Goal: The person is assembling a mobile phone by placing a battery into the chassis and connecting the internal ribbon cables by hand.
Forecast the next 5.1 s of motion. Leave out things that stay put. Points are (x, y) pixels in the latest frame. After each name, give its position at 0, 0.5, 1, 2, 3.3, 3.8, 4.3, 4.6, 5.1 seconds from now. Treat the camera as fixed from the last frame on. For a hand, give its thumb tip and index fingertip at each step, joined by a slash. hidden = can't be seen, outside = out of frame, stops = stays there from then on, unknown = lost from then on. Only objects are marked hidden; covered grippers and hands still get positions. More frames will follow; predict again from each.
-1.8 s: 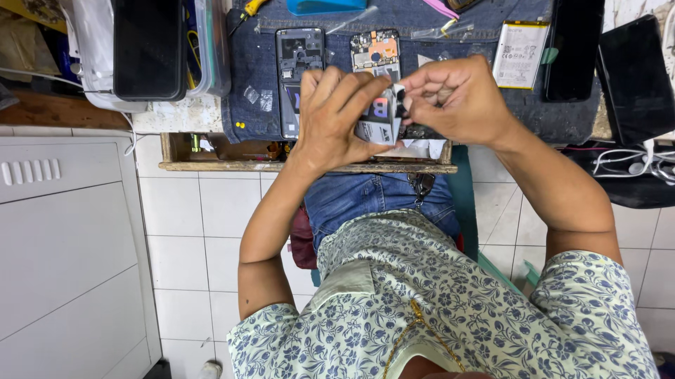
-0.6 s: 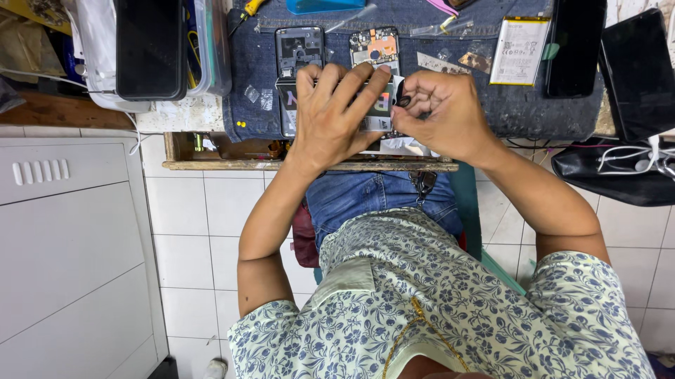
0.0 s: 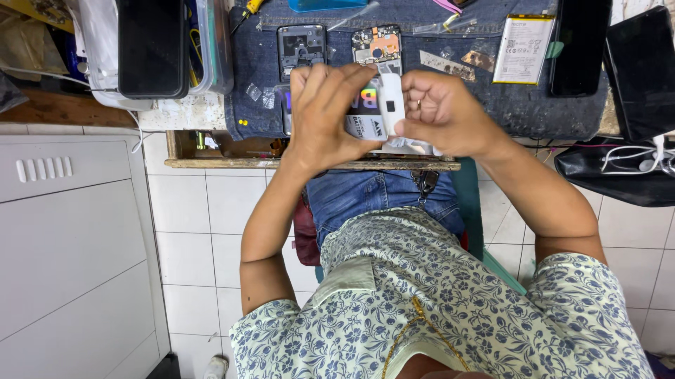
clear plastic battery tray: hidden hidden hidden (409, 100) (449, 72) (423, 114) (399, 90) (406, 90) (397, 84)
white and yellow battery with green sticker: hidden hidden hidden (389, 107) (437, 76) (411, 123) (391, 107) (400, 102) (420, 97)
right hand: (397, 129)/(382, 94) (393, 115)/(388, 105) (391, 109)/(394, 105) (426, 95)/(423, 96) (465, 82)/(474, 62) (444, 103)/(438, 83) (419, 115)/(401, 82) (412, 109)/(465, 34) (426, 99)/(441, 91)

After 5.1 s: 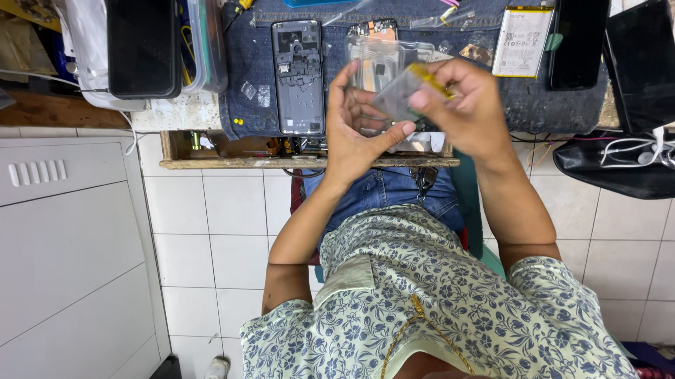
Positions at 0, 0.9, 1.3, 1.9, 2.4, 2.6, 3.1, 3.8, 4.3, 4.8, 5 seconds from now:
white and yellow battery with green sticker: (411, 93) (387, 83) (372, 87) (368, 94) (375, 125) (372, 127) (362, 125) (362, 135) (362, 138) (358, 121) (356, 125)
phone chassis with exposed circuit board: (374, 72) (374, 72) (374, 72) (356, 82) (365, 107) (363, 110) (351, 110) (356, 121) (357, 124) (346, 108) (345, 109)
left hand: (412, 126)/(354, 58) (383, 145)/(361, 115) (377, 140)/(357, 112) (373, 135)/(336, 95) (372, 126)/(365, 107) (368, 125)/(362, 105) (347, 119)/(353, 102) (351, 128)/(352, 108) (368, 150)/(352, 105) (363, 161)/(325, 93) (362, 157)/(322, 97)
right hand: (417, 95)/(433, 86) (391, 84)/(395, 56) (371, 92)/(390, 62) (375, 93)/(384, 77) (387, 104)/(400, 76) (383, 105)/(395, 81) (373, 115)/(382, 80) (383, 101)/(383, 100) (387, 110)/(392, 94) (384, 86)/(390, 76) (378, 93)/(385, 76)

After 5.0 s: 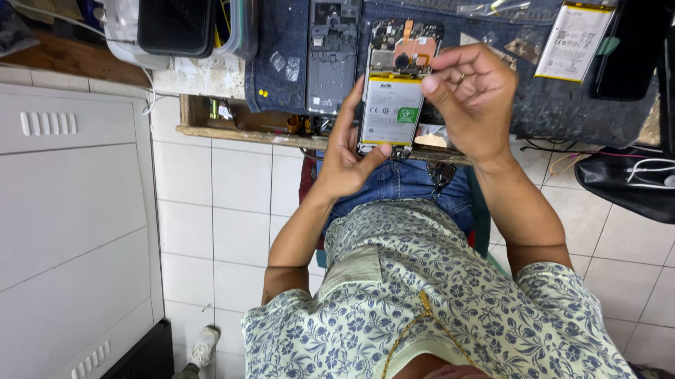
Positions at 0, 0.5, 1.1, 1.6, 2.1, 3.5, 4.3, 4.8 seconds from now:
white and yellow battery with green sticker: (392, 111) (378, 103) (384, 99) (384, 103) (395, 123) (376, 143) (385, 142) (374, 138)
phone chassis with exposed circuit board: (398, 89) (376, 80) (381, 79) (383, 80) (399, 102) (372, 126) (380, 126) (383, 124)
left hand: (393, 146)/(362, 77) (387, 139)/(340, 78) (385, 139)/(345, 78) (384, 140)/(349, 82) (386, 151)/(371, 101) (379, 123)/(372, 105) (386, 127)/(379, 109) (389, 126)/(376, 114)
right hand: (426, 79)/(436, 62) (396, 138)/(400, 85) (404, 130)/(407, 92) (401, 138)/(406, 92) (422, 97)/(425, 68) (395, 124)/(400, 89) (394, 120)/(392, 98) (398, 116)/(398, 104)

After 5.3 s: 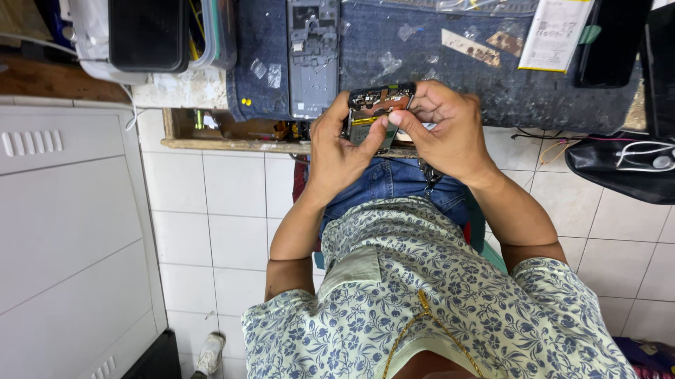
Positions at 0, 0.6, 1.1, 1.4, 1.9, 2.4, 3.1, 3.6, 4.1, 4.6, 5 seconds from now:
white and yellow battery with green sticker: (371, 131) (373, 129) (367, 131) (364, 123) (366, 124) (365, 129) (363, 120) (355, 116) (353, 114) (366, 112) (373, 115)
phone chassis with exposed circuit board: (378, 117) (374, 114) (369, 112) (369, 107) (370, 107) (367, 108) (367, 102) (359, 97) (355, 96) (369, 96) (381, 93)
left hand: (384, 118)/(375, 104) (379, 112)/(374, 92) (378, 103)/(370, 81) (380, 108)/(364, 87) (377, 111)/(363, 90) (357, 144)/(386, 108) (368, 137)/(372, 90) (359, 128)/(370, 90) (351, 130)/(355, 82) (373, 129)/(375, 90) (385, 138)/(369, 81)
right hand: (393, 110)/(395, 98) (396, 110)/(389, 77) (388, 104)/(380, 69) (385, 99)/(380, 75) (386, 100)/(384, 70) (399, 88)/(417, 42) (385, 90)/(394, 84) (378, 92)/(375, 81) (375, 83)/(379, 87) (385, 94)/(388, 84) (373, 109)/(363, 87)

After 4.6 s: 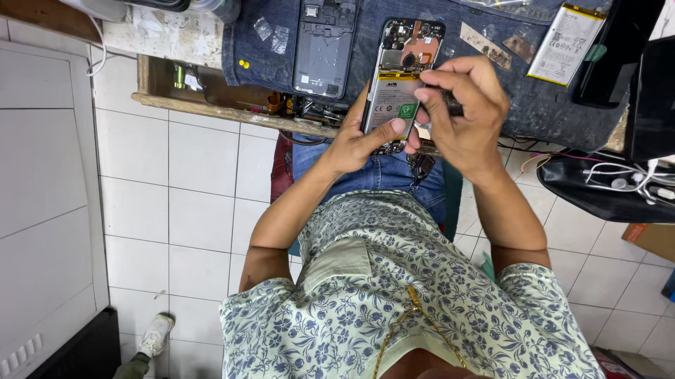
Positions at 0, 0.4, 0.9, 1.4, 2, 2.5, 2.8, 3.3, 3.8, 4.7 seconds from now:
white and yellow battery with green sticker: (393, 103) (396, 108) (398, 111) (412, 114) (416, 118) (409, 115) (405, 118) (401, 119) (407, 116) (409, 116)
phone chassis with exposed circuit board: (400, 86) (410, 86) (407, 94) (400, 94) (398, 88) (404, 92) (401, 96) (405, 103) (408, 105) (415, 105)
left hand: (400, 123)/(405, 82) (403, 135)/(400, 71) (402, 139)/(404, 78) (405, 136)/(403, 74) (377, 108)/(389, 76) (399, 117)/(392, 80) (399, 117)/(394, 86) (403, 128)/(395, 103) (403, 129)/(394, 102) (406, 128)/(401, 100)
right hand: (420, 87)/(427, 77) (403, 101)/(401, 76) (397, 108)/(408, 82) (394, 123)/(417, 85) (431, 105)/(437, 94) (416, 104)/(435, 85) (419, 106)/(436, 88) (420, 101)/(444, 71) (423, 105)/(435, 97) (422, 104)/(438, 96)

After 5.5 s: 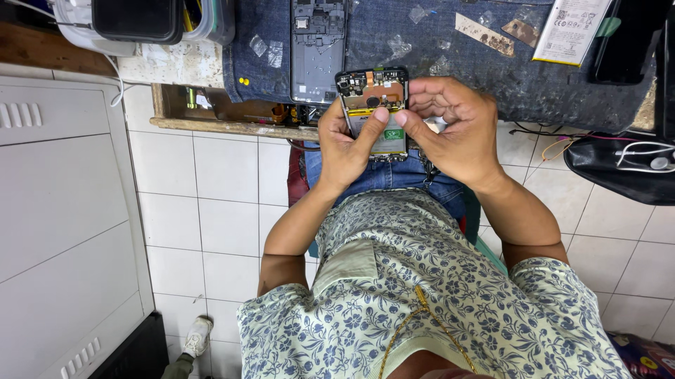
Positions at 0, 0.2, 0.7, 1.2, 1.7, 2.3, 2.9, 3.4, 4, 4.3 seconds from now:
white and yellow battery with green sticker: (380, 132) (380, 133) (378, 133) (373, 135) (373, 139) (389, 119) hidden hidden hidden hidden
phone chassis with exposed circuit board: (376, 114) (375, 116) (374, 118) (376, 120) (378, 125) (389, 101) (397, 82) (397, 78) stops
left hand: (382, 112)/(381, 99) (380, 113)/(381, 100) (381, 113)/(380, 103) (387, 121)/(379, 107) (389, 125)/(380, 109) (369, 146)/(400, 90) (416, 134)/(379, 52) (420, 128)/(374, 49) stops
right hand: (399, 115)/(407, 86) (398, 113)/(406, 88) (394, 115)/(402, 92) (397, 115)/(408, 97) (399, 123)/(413, 113) (419, 89)/(425, 56) (414, 99)/(412, 75) stops

